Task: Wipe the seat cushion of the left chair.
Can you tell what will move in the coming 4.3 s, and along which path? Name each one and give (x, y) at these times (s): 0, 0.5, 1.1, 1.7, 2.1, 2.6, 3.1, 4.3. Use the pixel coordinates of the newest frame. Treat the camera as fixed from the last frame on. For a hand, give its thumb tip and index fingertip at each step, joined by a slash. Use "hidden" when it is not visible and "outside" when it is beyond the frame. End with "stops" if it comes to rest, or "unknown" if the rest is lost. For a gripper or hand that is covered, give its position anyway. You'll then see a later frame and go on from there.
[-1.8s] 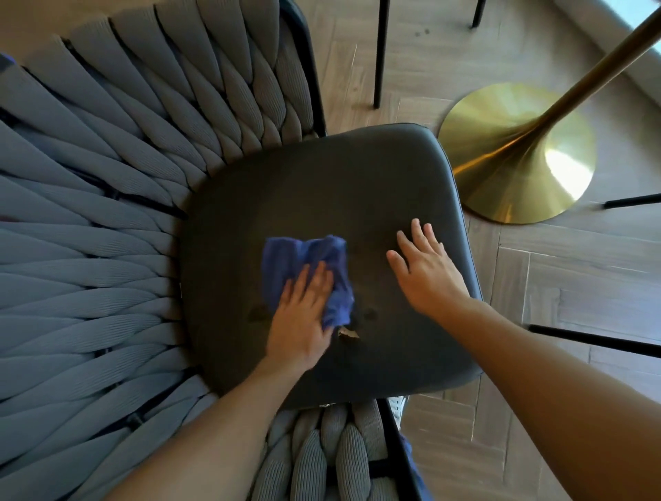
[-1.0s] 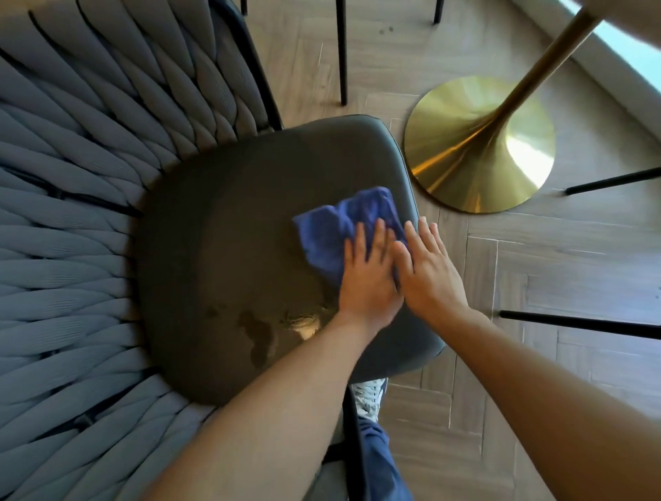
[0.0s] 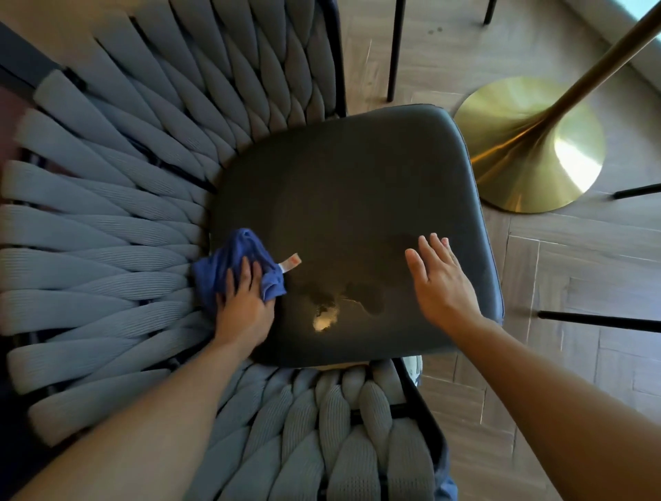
blue cloth: (238, 267) (300, 275) (320, 264) (329, 246) (365, 268) (418, 287) (385, 291) (296, 283)
left hand: (270, 293)/(255, 262) (339, 318)/(332, 276) (338, 310)/(339, 268) (362, 280)/(346, 243) (365, 320)/(382, 278) (392, 344)/(423, 317) (361, 350)/(386, 318) (339, 321)/(334, 281)
right hand: (410, 252)/(422, 233) (405, 268)/(417, 246) (410, 266)/(417, 250) (429, 258)/(437, 235) (479, 249)/(487, 231) (486, 256)/(497, 236) (452, 264)/(465, 243) (383, 279)/(393, 256)

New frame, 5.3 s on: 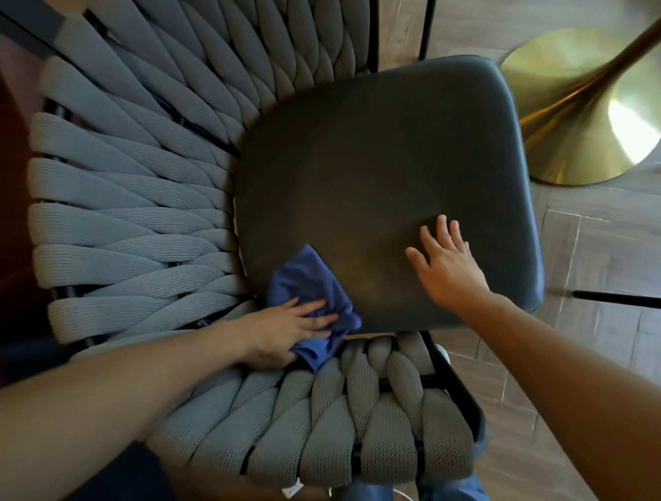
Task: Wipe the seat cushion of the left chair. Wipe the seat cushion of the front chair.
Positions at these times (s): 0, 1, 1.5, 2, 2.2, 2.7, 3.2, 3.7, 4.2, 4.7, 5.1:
blue cloth: (313, 297) (344, 214) (213, 299) outside outside outside outside outside outside outside outside
left hand: (297, 350)/(332, 325) (342, 197)/(344, 216) (156, 279)/(205, 271) outside outside outside outside outside outside outside outside
right hand: (411, 247)/(424, 224) (382, 281)/(386, 269) (324, 283)/(333, 253) outside outside outside outside outside outside outside outside

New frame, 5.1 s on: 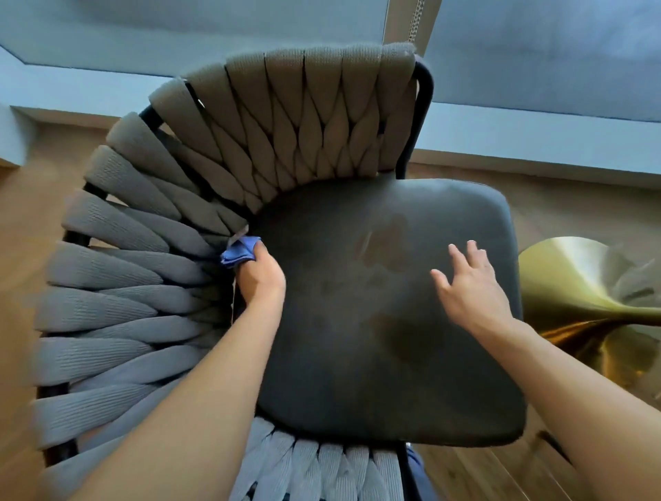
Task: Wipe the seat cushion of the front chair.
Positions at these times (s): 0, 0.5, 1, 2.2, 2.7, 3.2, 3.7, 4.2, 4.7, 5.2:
blue cloth: (240, 251) (284, 241) (335, 222) (367, 208) (419, 202) (442, 210) (418, 220) (388, 238) (336, 255) (298, 261)
left hand: (253, 244)/(251, 258) (312, 271)/(308, 232) (360, 262)/(364, 224) (409, 228)/(391, 194) (467, 224)/(455, 188) (491, 243)/(482, 205) (458, 262)/(456, 221) (433, 272)/(420, 232) (390, 272)/(365, 239) (353, 270)/(325, 243)
right hand: (435, 266)/(452, 241) (433, 271)/(447, 245) (432, 271)/(448, 242) (460, 265)/(470, 236) (514, 247)/(528, 231) (523, 247)/(522, 236) (515, 247)/(509, 239) (483, 256)/(488, 238) (440, 276)/(445, 257) (438, 278)/(444, 257)

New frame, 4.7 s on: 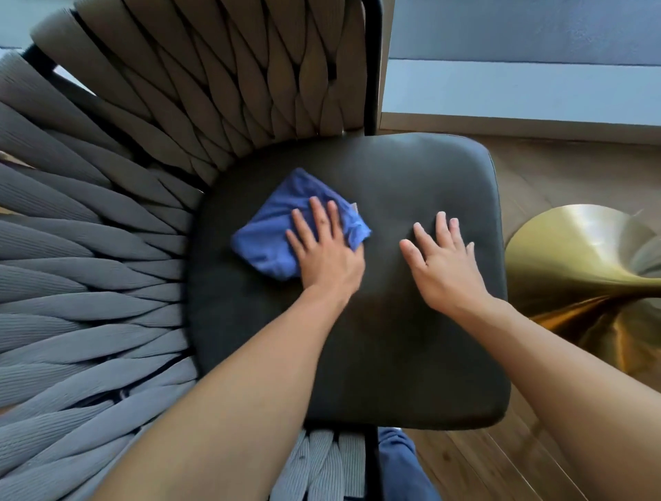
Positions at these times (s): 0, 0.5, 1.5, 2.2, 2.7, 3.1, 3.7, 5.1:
blue cloth: (295, 224) (254, 232) (222, 275) (313, 290) (359, 300) (347, 281) (386, 346) (187, 279)
left hand: (356, 242)/(329, 206) (315, 241)/(285, 212) (278, 274)/(249, 250) (354, 346)/(352, 295) (396, 363)/(400, 311) (402, 328)/(385, 279) (362, 417)/(405, 381) (210, 309)/(210, 273)
right hand: (407, 243)/(417, 223) (404, 245)/(415, 222) (400, 246)/(414, 223) (403, 250)/(414, 225) (438, 280)/(446, 252) (443, 314)/(450, 280) (451, 331)/(458, 301) (393, 343)/(411, 294)

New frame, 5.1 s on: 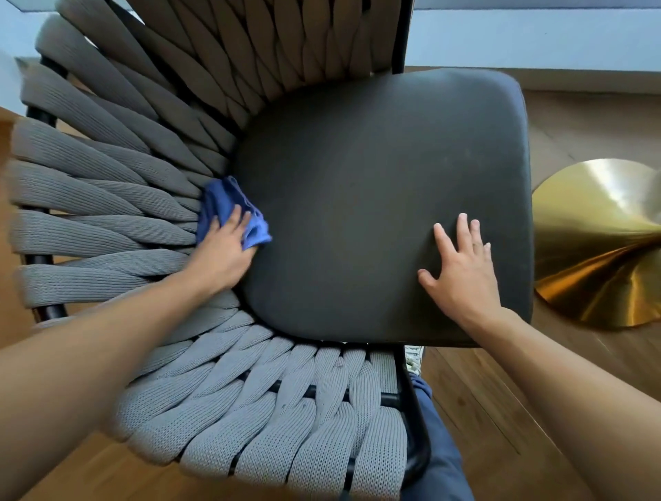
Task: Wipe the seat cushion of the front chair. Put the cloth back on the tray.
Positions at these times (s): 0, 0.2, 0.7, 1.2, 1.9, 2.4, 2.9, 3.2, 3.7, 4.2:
blue cloth: (229, 212) (276, 253) (252, 201) (434, 112) (399, 270) (487, 321) (608, 295) outside hidden hidden
left hand: (251, 241)/(249, 209) (319, 280)/(309, 246) (304, 179)/(271, 163) (499, 122)/(482, 81) (453, 308)/(454, 277) (537, 319)/(531, 332) outside unknown
right hand: (423, 268)/(441, 223) (422, 266)/(440, 222) (423, 265)/(440, 216) (452, 253)/(469, 206) (492, 256)/(498, 233) (556, 275)/(536, 271) outside unknown

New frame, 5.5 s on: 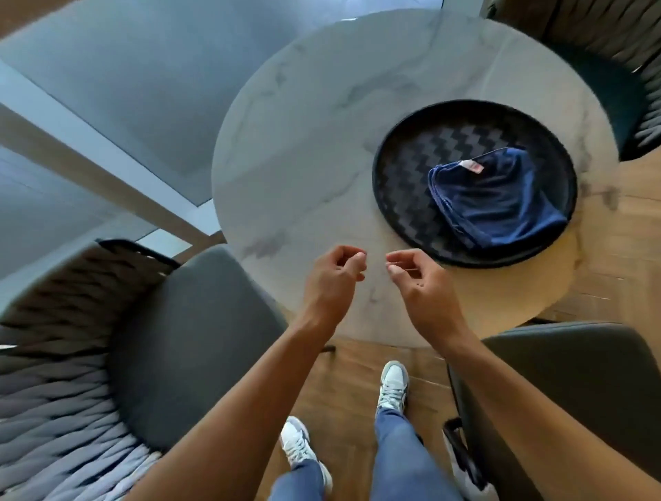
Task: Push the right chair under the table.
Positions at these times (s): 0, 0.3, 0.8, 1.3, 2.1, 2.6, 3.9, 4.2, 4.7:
gray woven-back chair with dark seat: (176, 351) (176, 351) (176, 351) (176, 351) (188, 359) (214, 345) (255, 287) stops
left hand: (360, 249)/(368, 253) (194, 366)/(208, 368) outside outside outside (2, 360)/(17, 352) (48, 500)/outside outside outside
right hand: (392, 262)/(387, 258) (241, 373)/(237, 373) outside outside outside (44, 498)/outside outside outside outside

